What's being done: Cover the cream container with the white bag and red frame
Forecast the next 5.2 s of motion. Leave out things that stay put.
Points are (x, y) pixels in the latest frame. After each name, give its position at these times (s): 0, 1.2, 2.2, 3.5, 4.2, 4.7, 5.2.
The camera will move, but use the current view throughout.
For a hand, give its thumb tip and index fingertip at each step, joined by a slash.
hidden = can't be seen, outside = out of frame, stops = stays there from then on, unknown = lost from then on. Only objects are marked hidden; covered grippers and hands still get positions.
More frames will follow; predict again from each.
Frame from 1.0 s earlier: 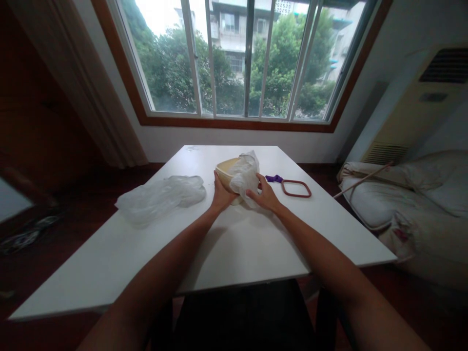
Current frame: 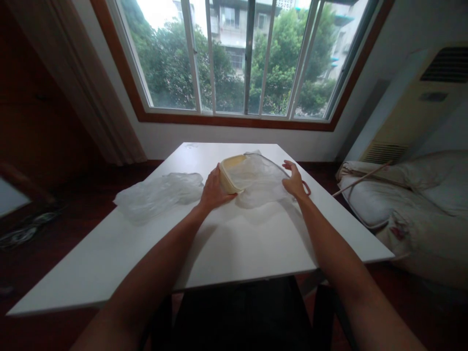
cream plastic container: (232, 175) (239, 181) (233, 173) (243, 182) (218, 168) (209, 169) (207, 170)
white plastic bag: (260, 179) (261, 178) (253, 186) (254, 186) (259, 184) (262, 182) (256, 187)
left hand: (238, 196)/(220, 165) (240, 199)/(233, 169) (236, 193)/(219, 164) (237, 196)/(232, 169) (226, 185)/(198, 162) (216, 179)/(187, 164) (246, 197)/(240, 184)
right hand: (284, 179)/(284, 162) (271, 190)/(277, 163) (259, 193)/(258, 189) (255, 192)/(258, 172) unknown

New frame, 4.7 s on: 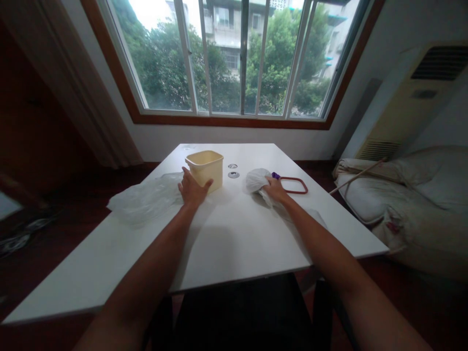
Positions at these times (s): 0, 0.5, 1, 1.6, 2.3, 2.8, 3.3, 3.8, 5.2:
white plastic bag: (259, 182) (253, 187) (247, 193) (245, 196) (245, 192) (242, 190) (243, 192) (240, 193) (236, 194)
left hand: (213, 180)/(183, 166) (243, 197)/(237, 184) (231, 196)/(234, 186) (218, 188)/(223, 183) (231, 203)/(236, 184) (219, 195)/(222, 191) unknown
right hand: (262, 185)/(257, 184) (241, 201)/(238, 189) (245, 201)/(242, 189) (264, 188)/(261, 186) (248, 200)/(242, 194) (260, 191)/(255, 189) (263, 188)/(260, 182) (251, 184)/(256, 194) (249, 193)/(250, 192)

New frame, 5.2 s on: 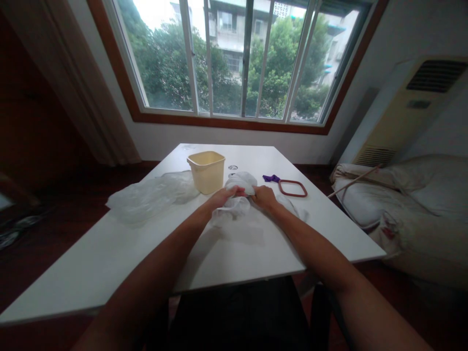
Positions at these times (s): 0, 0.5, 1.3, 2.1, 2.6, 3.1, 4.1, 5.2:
white plastic bag: (238, 195) (240, 195) (238, 190) (242, 198) (245, 198) (244, 199) (248, 199) (244, 197)
left hand: (240, 187)/(243, 192) (245, 210)/(242, 200) (235, 198)/(240, 196) (240, 207)/(244, 207) (243, 204)/(247, 195) (240, 202)/(245, 193) (247, 201)/(252, 191) (247, 199)/(244, 203)
right hand: (251, 195)/(251, 193) (245, 204)/(242, 200) (246, 204)/(241, 179) (253, 206)/(244, 204) (252, 201)/(252, 206) (245, 205)/(246, 204) (245, 192)/(256, 202) (249, 204)/(252, 203)

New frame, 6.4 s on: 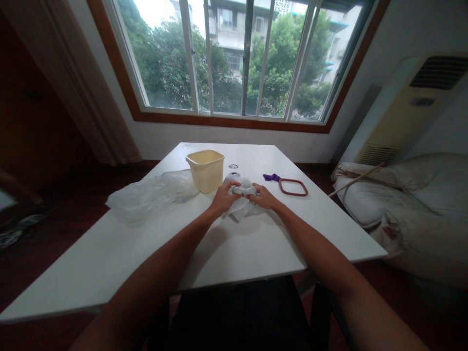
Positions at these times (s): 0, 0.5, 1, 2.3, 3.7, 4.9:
left hand: (243, 194)/(240, 187) (242, 197)/(241, 200) (243, 198)/(241, 197) (242, 193)/(240, 177) (239, 195)/(237, 188) (237, 189)/(234, 188)
right hand: (247, 197)/(247, 196) (246, 198)/(249, 199) (247, 196)/(248, 197) (249, 188)/(247, 183) (266, 180)/(265, 181) (248, 195)/(251, 181)

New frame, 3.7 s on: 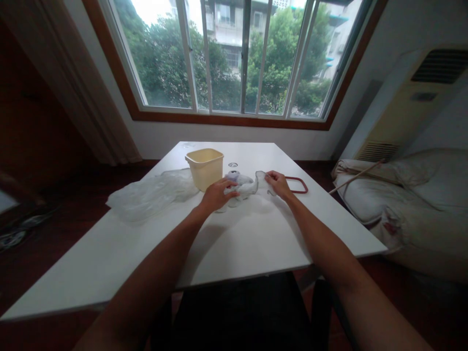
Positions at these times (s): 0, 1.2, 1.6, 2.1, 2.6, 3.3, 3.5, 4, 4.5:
white plastic bag: (244, 189) (243, 187) (239, 188) (237, 185) (239, 192) (240, 191) (241, 189) (245, 188) (253, 179)
left hand: (239, 193)/(237, 186) (236, 187)/(233, 186) (229, 185)/(225, 187) (225, 182)/(225, 189) (244, 191)/(240, 193) (242, 194)/(245, 189) (239, 192)/(242, 189) (238, 194)/(244, 193) (249, 205)/(253, 186)
right hand: (265, 177)/(265, 179) (248, 193)/(250, 179) (256, 185)/(264, 191) (254, 183)/(257, 190) (243, 192)/(246, 197) (238, 201)/(239, 179) (242, 196)/(241, 190) (250, 189)/(246, 183) (257, 179)/(259, 177)

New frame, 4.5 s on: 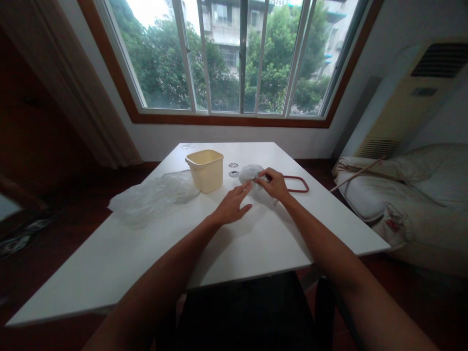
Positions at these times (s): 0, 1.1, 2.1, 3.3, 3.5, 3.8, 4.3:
cream plastic container: (205, 171) (207, 169) (231, 164) stops
white plastic bag: (253, 179) (285, 166) stops
translucent white plastic bag: (154, 195) (154, 195) (154, 195) (236, 192) (242, 190) (248, 192) (238, 186)
left hand: (250, 206)/(254, 186) (213, 176)/(202, 160) (223, 191)/(219, 178) (228, 178)/(233, 189) (224, 175)/(230, 185) (239, 195)/(236, 188) (200, 175)/(201, 172)
right hand: (257, 179)/(259, 177) (278, 178)/(279, 176) (250, 192)/(248, 187) (268, 170)/(264, 179) (267, 168)/(264, 176) (271, 167)/(268, 173) (273, 172)/(270, 172)

